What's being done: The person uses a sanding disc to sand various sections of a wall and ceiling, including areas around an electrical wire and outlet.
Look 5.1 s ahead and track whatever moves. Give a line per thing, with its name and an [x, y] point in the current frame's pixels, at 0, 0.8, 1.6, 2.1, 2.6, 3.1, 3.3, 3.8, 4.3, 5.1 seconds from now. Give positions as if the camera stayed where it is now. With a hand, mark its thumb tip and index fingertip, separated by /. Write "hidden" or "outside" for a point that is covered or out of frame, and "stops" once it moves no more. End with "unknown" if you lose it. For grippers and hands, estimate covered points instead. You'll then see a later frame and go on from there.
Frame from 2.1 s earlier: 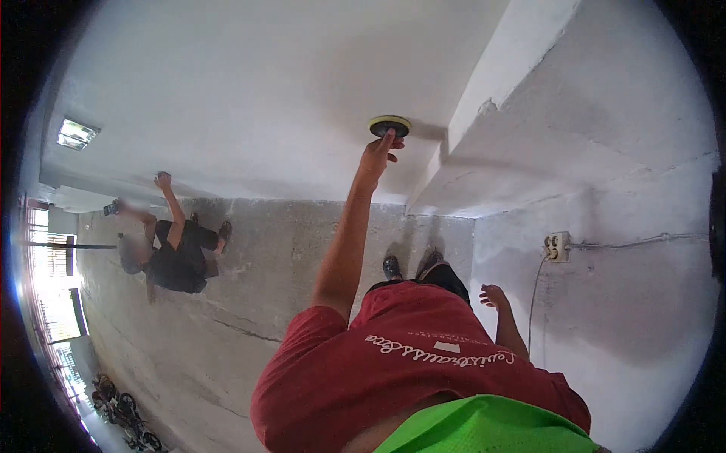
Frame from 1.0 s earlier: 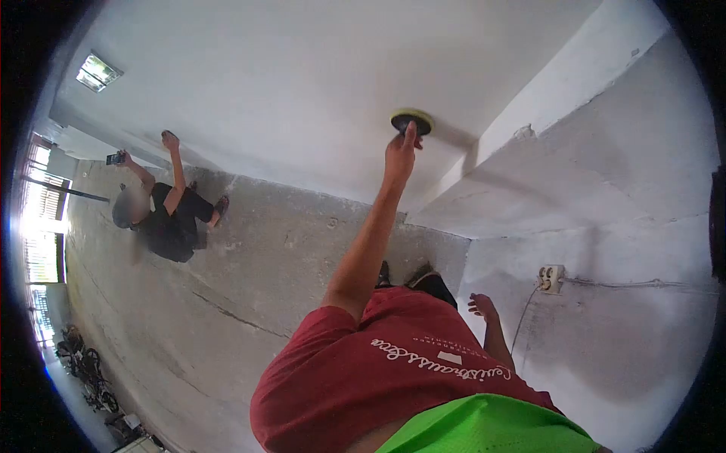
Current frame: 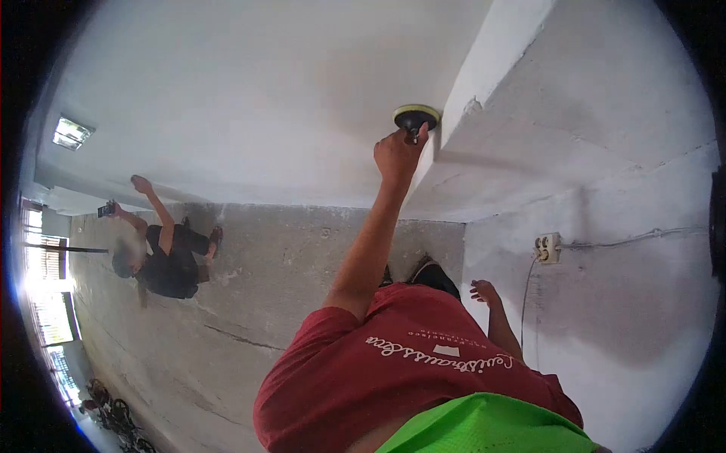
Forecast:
black and yellow sanding disc: [416, 118] [393, 130] [359, 116] [365, 137] [364, 135] [355, 107] [355, 100] [340, 82] [344, 82] [342, 23]
left hand: [426, 129]/[407, 143] [404, 135]/[390, 150] [369, 123]/[361, 136] [371, 139]/[364, 148] [372, 138]/[364, 148] [367, 113]/[355, 122] [366, 107]/[350, 122] [350, 88]/[331, 102] [351, 89]/[335, 103] [364, 43]/[339, 61]
right hand: [471, 281]/[471, 285] [468, 285]/[468, 290] [472, 284]/[471, 289] [469, 283]/[469, 288] [466, 287]/[466, 292] [463, 282]/[465, 286] [454, 265]/[453, 267] [460, 286]/[458, 290] [458, 275]/[456, 279] [462, 283]/[461, 287]

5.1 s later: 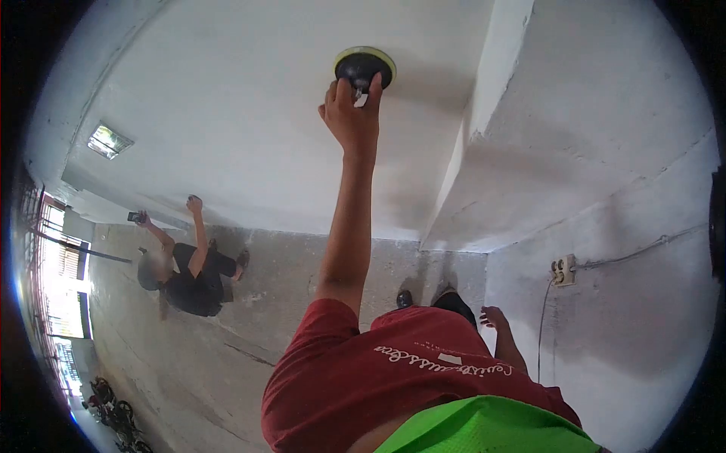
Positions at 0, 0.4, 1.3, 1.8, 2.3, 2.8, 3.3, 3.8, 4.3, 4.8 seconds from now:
black and yellow sanding disc: [364, 69] [392, 97] [397, 96] [393, 89] [412, 65] [423, 20] outside outside [450, 6] [456, 14]
left hand: [383, 86]/[363, 101] [406, 106]/[386, 118] [411, 108]/[389, 121] [405, 99]/[385, 115] [425, 72]/[403, 89] [437, 29]/[412, 51] outside/[423, 20] outside/[434, 17] [469, 14]/[437, 33] [474, 21]/[438, 42]
right hand: [480, 308]/[480, 312] [480, 307]/[480, 311] [483, 310]/[481, 316] [482, 307]/[481, 311] [493, 305]/[493, 309] [496, 305]/[494, 309] [497, 305]/[494, 310] [498, 308]/[495, 313] [499, 303]/[497, 308] [499, 302]/[497, 307]

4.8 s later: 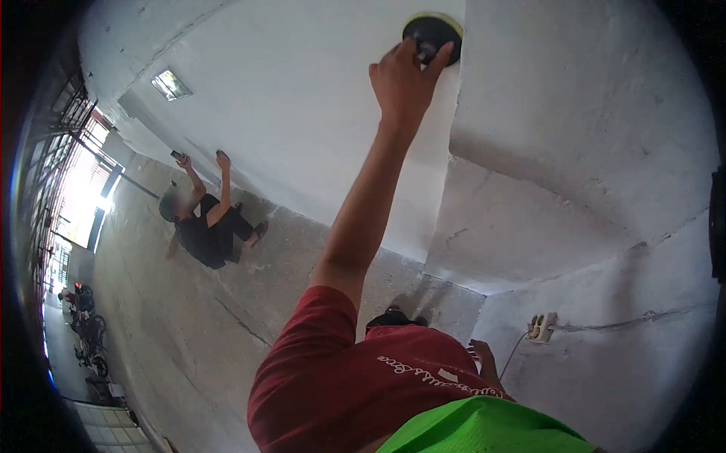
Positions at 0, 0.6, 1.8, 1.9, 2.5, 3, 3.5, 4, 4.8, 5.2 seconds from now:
black and yellow sanding disc: [433, 40] [391, 22] [399, 191] [411, 227] [449, 342] [453, 414] outside outside stops
left hand: [449, 47]/[416, 64] [406, 33]/[383, 57] [398, 198]/[395, 190] [408, 224]/[409, 231] [452, 331]/[452, 342] [456, 409]/[445, 418] outside outside outside outside
right hand: [470, 339]/[468, 344] [474, 333]/[471, 338] [463, 346]/[455, 352] [456, 352]/[447, 358] [423, 348]/[432, 346] [436, 411]/[452, 405] outside outside stops

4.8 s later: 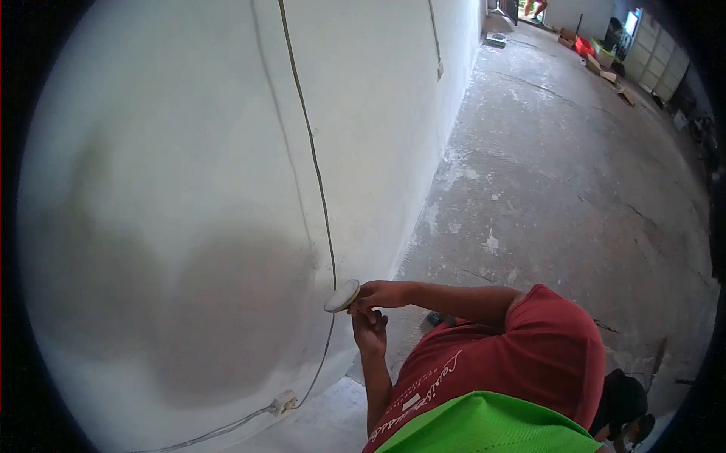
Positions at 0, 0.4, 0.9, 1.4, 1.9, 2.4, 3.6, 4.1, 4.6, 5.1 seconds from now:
black and yellow sanding disc: [341, 296] [346, 301] [377, 247] [344, 190] [327, 206] [323, 210] [317, 212] [323, 217] [318, 244] [327, 243]
long gray electrical cord: [318, 170] [318, 170] [318, 170] [318, 170] [318, 170] [318, 170] [323, 227] [347, 226] [355, 252] [349, 243]
left hand: [357, 308]/[361, 305] [355, 313]/[364, 310] [365, 317]/[362, 308] [344, 338]/[340, 333] [333, 344]/[330, 337] [336, 330]/[335, 323] [344, 316]/[334, 299] [350, 320]/[348, 311] [343, 326]/[345, 326] [342, 329]/[343, 330]
right hand: [355, 309]/[352, 309] [356, 316]/[350, 314] [376, 260]/[373, 254] [347, 202]/[354, 200] [334, 210]/[338, 205] [326, 212]/[336, 207] [321, 218]/[331, 215] [324, 222]/[334, 220] [321, 246]/[329, 246] [327, 245]/[336, 249]

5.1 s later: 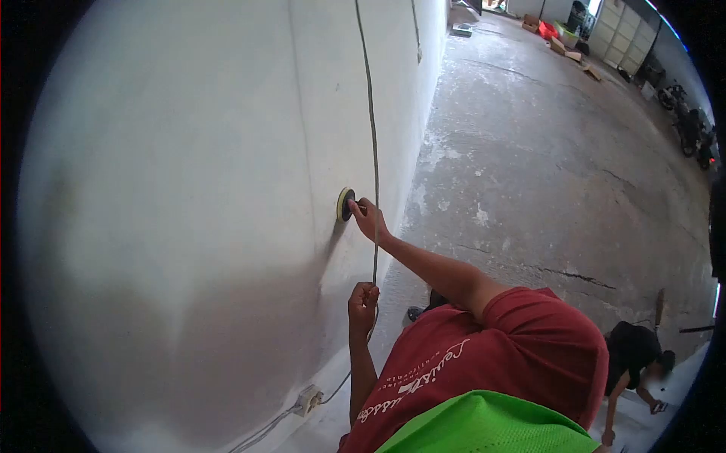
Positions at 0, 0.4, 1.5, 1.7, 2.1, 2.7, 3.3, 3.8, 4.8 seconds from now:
black and yellow sanding disc: [346, 204] [346, 201] [338, 216] [341, 217] [333, 227] [332, 224] [342, 205] [338, 207] [331, 188]
long gray electrical cord: [377, 193] [372, 190] [365, 201] [367, 198] [364, 203] [370, 200] [372, 198] [366, 189] [380, 137]
left hand: [377, 288]/[375, 292] [373, 288]/[372, 292] [366, 288]/[363, 291] [365, 290]/[362, 292] [366, 290]/[364, 292] [369, 289]/[367, 290] [366, 294]/[364, 294] [364, 292]/[362, 290] [274, 335]/[273, 321]
right hand: [347, 205]/[355, 211] [350, 200]/[355, 212] [342, 215]/[352, 224] [344, 218]/[354, 225] [336, 228]/[352, 231] [334, 229]/[347, 223] [344, 220]/[352, 210] [343, 222]/[352, 211] [332, 194]/[344, 188]

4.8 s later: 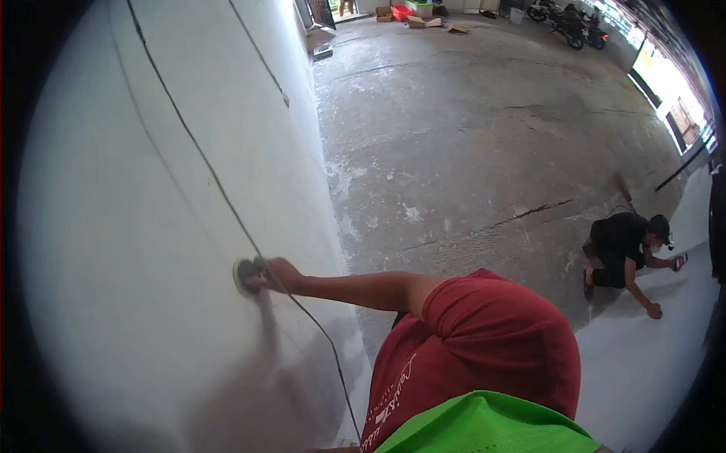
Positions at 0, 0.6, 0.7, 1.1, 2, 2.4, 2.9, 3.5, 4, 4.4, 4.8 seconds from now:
black and yellow sanding disc: [247, 276] [249, 269] [249, 288] [247, 265] [238, 259] [241, 225] [247, 212] [245, 196] [282, 164] [279, 153] [231, 155]
left hand: [259, 423]/[255, 412] [260, 385]/[263, 370] [259, 380]/[263, 365] [253, 428]/[258, 412] outside outside/[282, 441] [211, 370]/[234, 364] [209, 326]/[228, 335] [234, 250]/[255, 269] [226, 262]/[244, 278] [230, 309]/[215, 349]
right hand: [250, 282]/[259, 270] [251, 279]/[258, 266] [251, 291]/[255, 273] [248, 278]/[257, 265] [240, 258]/[252, 251] [239, 225]/[251, 227] [248, 218]/[257, 212] [249, 195]/[255, 190] [286, 158]/[287, 172] [284, 151]/[284, 158] [238, 158]/[240, 148]

